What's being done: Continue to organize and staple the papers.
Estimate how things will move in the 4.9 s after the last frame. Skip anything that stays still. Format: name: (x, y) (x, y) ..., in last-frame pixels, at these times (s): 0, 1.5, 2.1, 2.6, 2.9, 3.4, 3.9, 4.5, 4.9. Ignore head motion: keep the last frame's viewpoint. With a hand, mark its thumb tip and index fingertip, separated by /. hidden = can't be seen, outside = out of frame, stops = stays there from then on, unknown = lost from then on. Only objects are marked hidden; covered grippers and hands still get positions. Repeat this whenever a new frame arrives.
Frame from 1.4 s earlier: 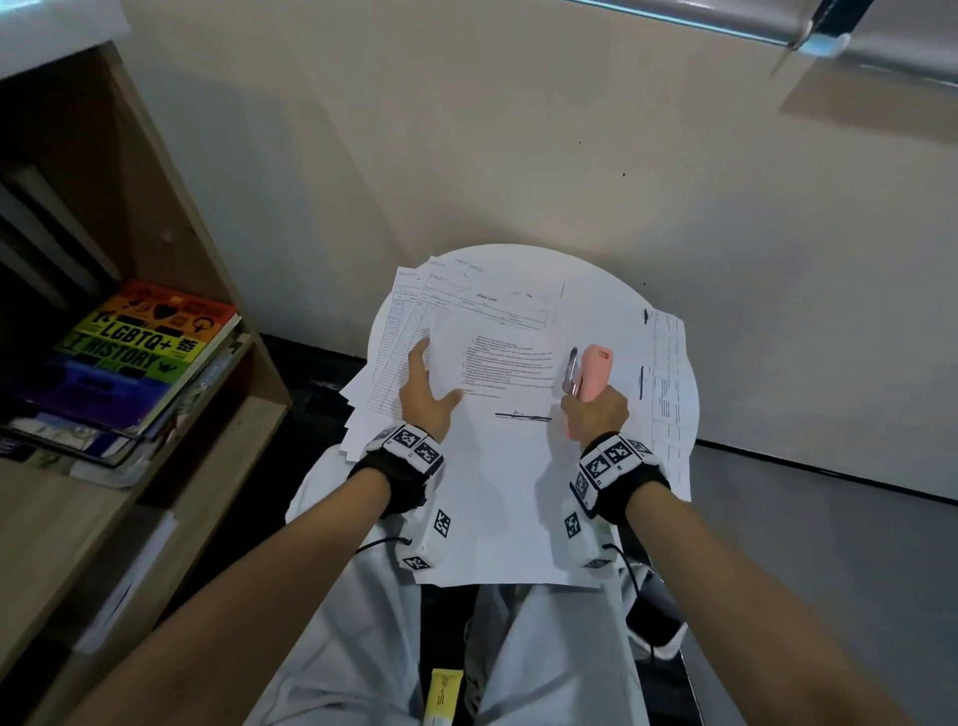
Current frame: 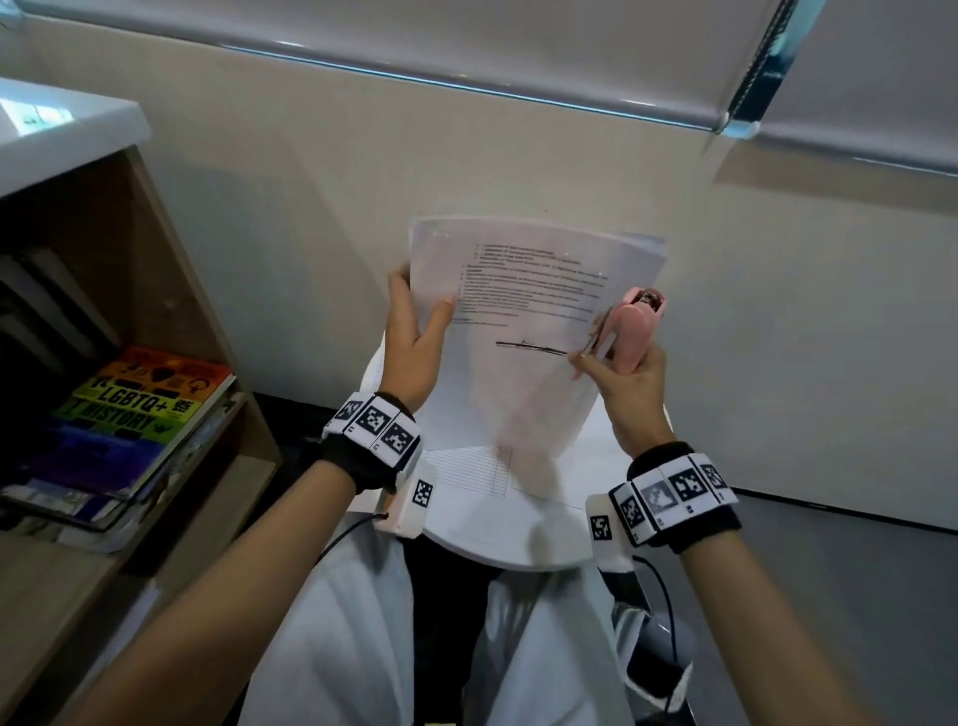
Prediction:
pink stapler: (633, 329) (524, 113) (560, 124) (617, 286) (615, 279) (635, 141) (491, 145) (646, 160) (616, 376)
stack of printed text pages: (524, 337) (535, 304) (482, 308) (507, 311) (517, 304) (513, 313) (546, 288) (475, 303) (527, 339)
left hand: (449, 296)/(428, 261) (447, 263)/(443, 280) (432, 264)/(436, 277) (419, 253)/(428, 261) (441, 246)/(438, 239) (443, 255)/(447, 268) (441, 254)/(445, 263) (410, 240)/(412, 243) (481, 291)/(488, 277)
right hand: (567, 355)/(584, 334) (489, 108)/(494, 115) (513, 102)/(537, 106) (592, 274)/(583, 274) (593, 270)/(579, 265) (583, 143)/(623, 108) (452, 135)/(466, 149) (610, 127)/(647, 130) (602, 364)/(573, 363)

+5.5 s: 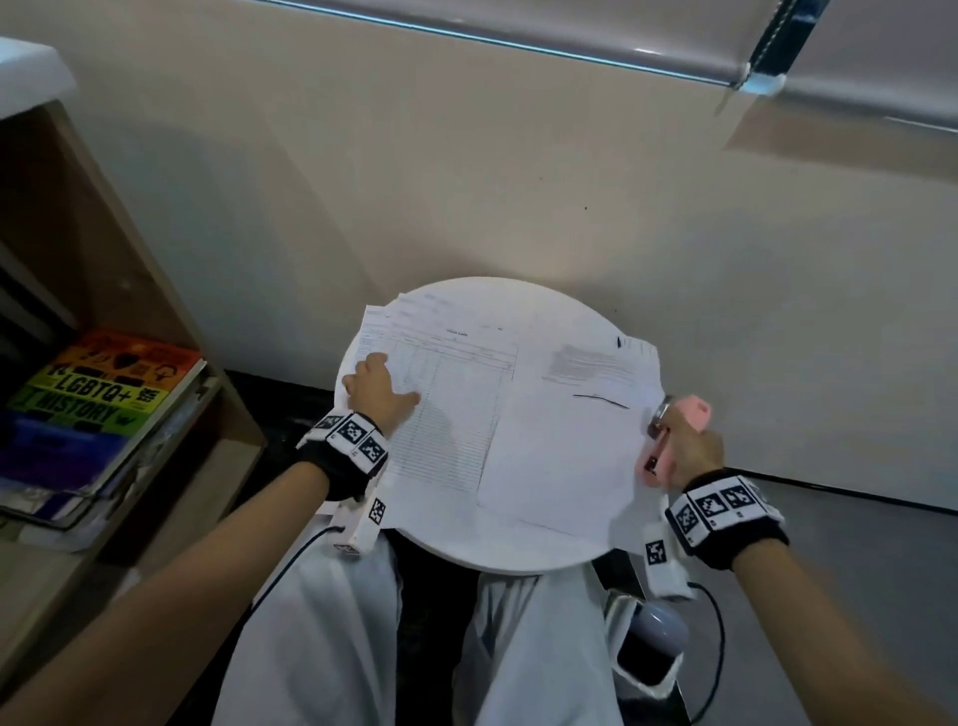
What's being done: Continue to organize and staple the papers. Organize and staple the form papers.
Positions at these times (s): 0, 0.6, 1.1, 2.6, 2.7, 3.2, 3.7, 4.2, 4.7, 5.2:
pink stapler: (674, 437) (575, 469) (579, 472) (469, 407) (468, 403) (462, 390) (459, 380) (530, 414) (523, 398) (515, 387)
stack of stock card forms: (442, 412) (435, 414) (391, 419) (468, 521) (468, 519) (469, 510) stops
left hand: (421, 394)/(384, 358) (409, 408)/(367, 379) (343, 405)/(333, 397) (431, 474)/(437, 411) (430, 473)/(441, 403) (430, 477)/(442, 412) (429, 479)/(442, 415) (471, 443)/(448, 394) (470, 458)/(491, 408) (467, 456)/(492, 408)
right hand: (660, 416)/(661, 429) (548, 475)/(547, 461) (561, 487)/(558, 450) (459, 401)/(476, 379) (458, 397)/(475, 376) (459, 387)/(472, 372) (450, 378)/(467, 354) (517, 408)/(534, 392) (517, 398)/(530, 377) (511, 382)/(528, 371)

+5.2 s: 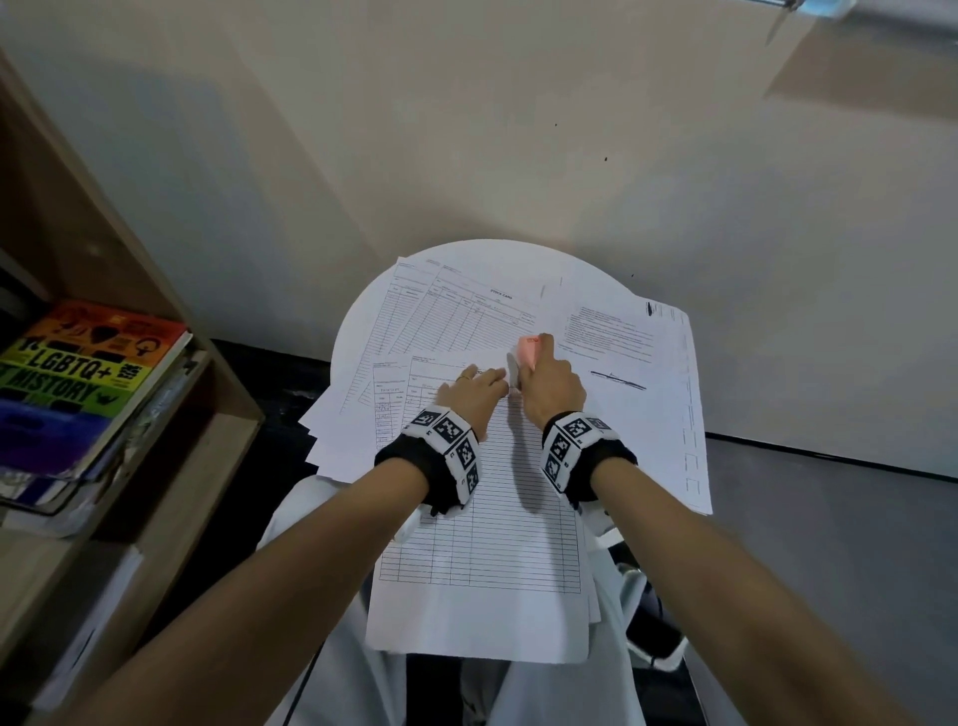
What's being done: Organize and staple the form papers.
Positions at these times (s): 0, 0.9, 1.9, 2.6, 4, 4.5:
pink stapler: (527, 361) (670, 449) outside (945, 680) (540, 403) (596, 418)
left hand: (476, 435)/(501, 384) (632, 436)/(625, 426) (677, 607)/(676, 607) (842, 523)/(840, 563) (413, 456)/(413, 439) (425, 433)/(416, 400)
right hand: (522, 356)/(541, 344) (652, 451)/(681, 405) outside (884, 655)/(905, 639) (521, 440)/(536, 421) (545, 447)/(566, 432)

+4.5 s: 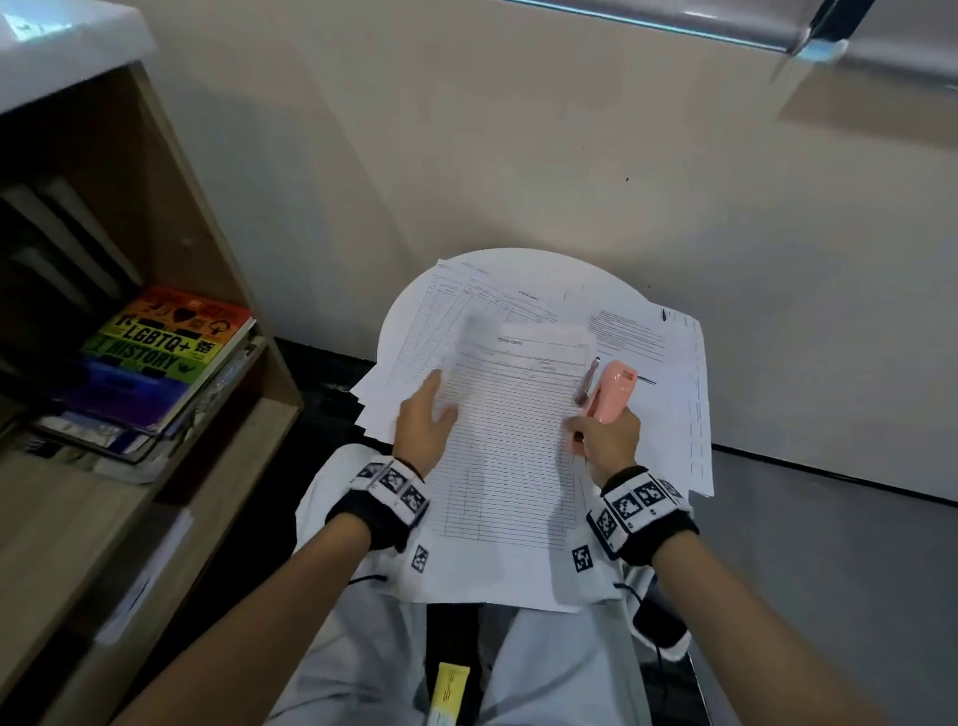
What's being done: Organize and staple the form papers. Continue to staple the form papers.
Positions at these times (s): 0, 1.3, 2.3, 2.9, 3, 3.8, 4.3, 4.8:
pink stapler: (609, 401) (741, 271) (896, 200) (586, 70) (568, 77) (711, 293) (679, 363) (707, 392)
stack of stock card forms: (509, 454) (564, 288) (583, 280) (599, 267) (595, 262) (539, 293) (571, 336) (629, 372)
left hand: (459, 404)/(452, 376) (483, 213)/(479, 210) (503, 220)/(503, 220) (505, 224)/(498, 229) (504, 224)/(497, 231) (488, 213)/(513, 214) (536, 253)/(545, 247) (460, 385)/(408, 360)
right hand: (563, 426)/(582, 412) (666, 274)/(702, 254) (799, 190)/(862, 169) (542, 0)/(548, 37) (519, 24)/(523, 76) (691, 253)/(668, 258) (660, 329)/(634, 330) (684, 380)/(690, 387)

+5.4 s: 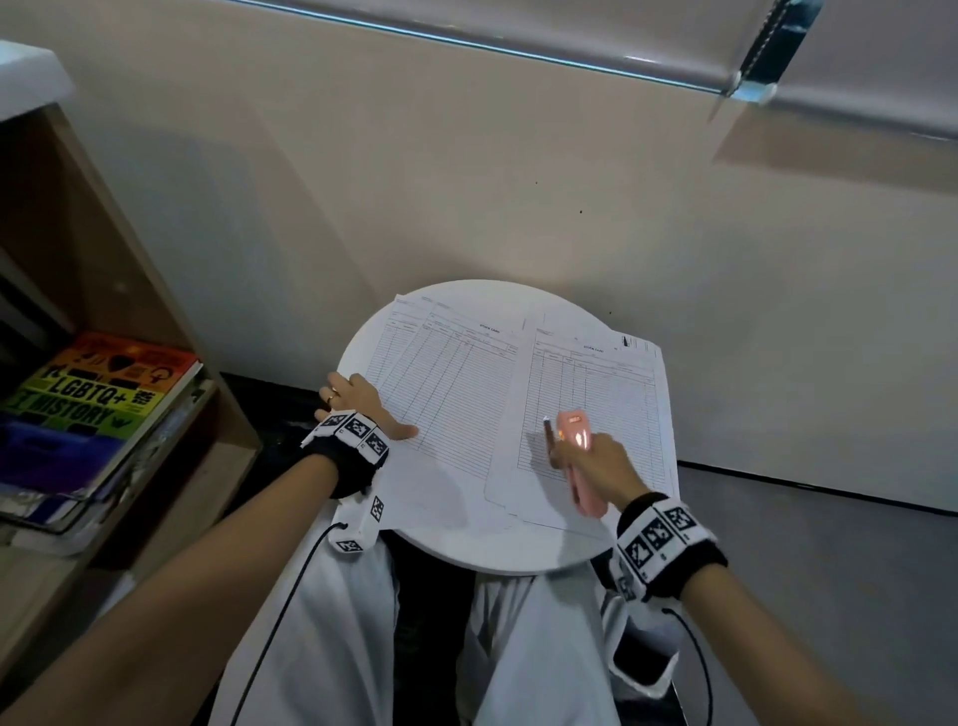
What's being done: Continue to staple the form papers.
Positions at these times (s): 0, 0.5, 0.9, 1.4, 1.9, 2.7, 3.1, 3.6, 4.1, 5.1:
pink stapler: (578, 458) (556, 468) (557, 468) (556, 469) (580, 461) (500, 427) (492, 411) (490, 398) (571, 424) (558, 408)
stack of stock card forms: (439, 397) (441, 396) (425, 403) (377, 403) (450, 450) (492, 536) stops
left hand: (416, 430)/(352, 390) (421, 415)/(396, 412) (371, 386)/(353, 398) (315, 397)/(301, 383) (378, 455)/(391, 420) (464, 481)/(463, 419) (465, 480)/(472, 422) (466, 484)/(474, 418) (512, 459)/(483, 412) (528, 477)/(538, 426)
right hand: (554, 454)/(564, 465) (525, 464)/(577, 435) (522, 463)/(576, 437) (523, 460)/(577, 436) (558, 455)/(564, 474) (486, 417)/(504, 408) (480, 402)/(504, 395) (480, 392)/(504, 382) (557, 419)/(576, 407) (554, 406)/(571, 393)

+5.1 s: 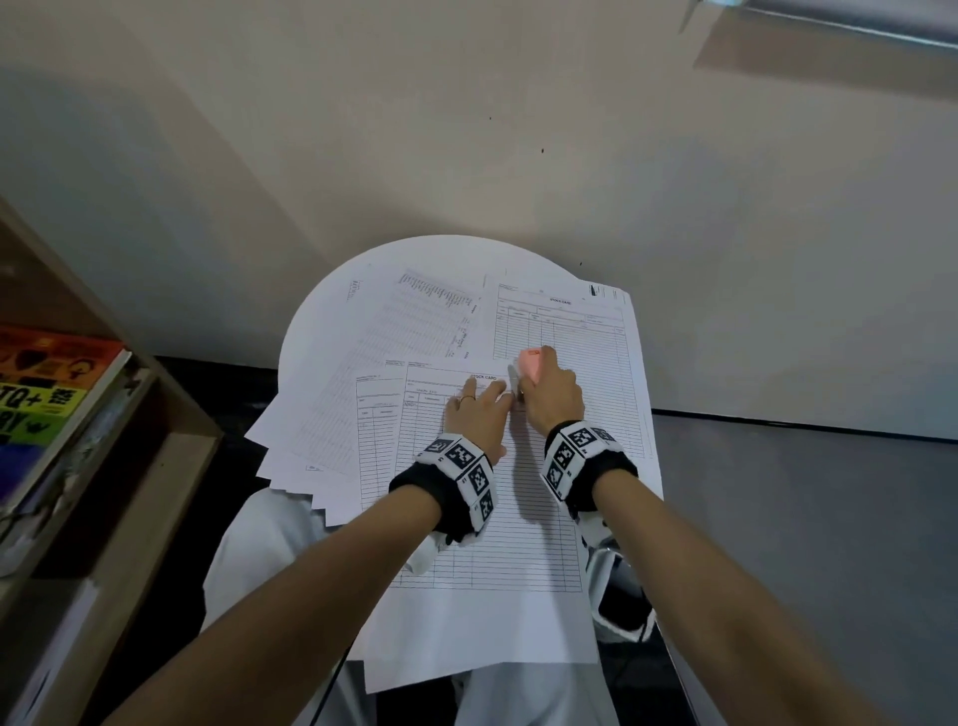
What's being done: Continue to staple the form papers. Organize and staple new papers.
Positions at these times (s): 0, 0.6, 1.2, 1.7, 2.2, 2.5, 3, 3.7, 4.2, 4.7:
pink stapler: (528, 371) (546, 356) (713, 502) outside outside (878, 653) (555, 420) (553, 419) (555, 420) (548, 413)
left hand: (501, 448)/(509, 393) (514, 395)/(507, 396) (641, 438)/(649, 440) (656, 589)/(653, 593) (671, 574)/(679, 582) (743, 502)/(750, 527) (458, 456)/(376, 424) (412, 428)/(390, 421) (401, 411)/(388, 415) (395, 447)/(368, 424)
right hand: (523, 371)/(541, 355) (536, 359)/(549, 332) (694, 502)/(711, 463) outside outside (810, 623)/(842, 657) (515, 450)/(551, 440) (516, 457)/(548, 436) (517, 457)/(548, 438) (512, 439)/(536, 429)

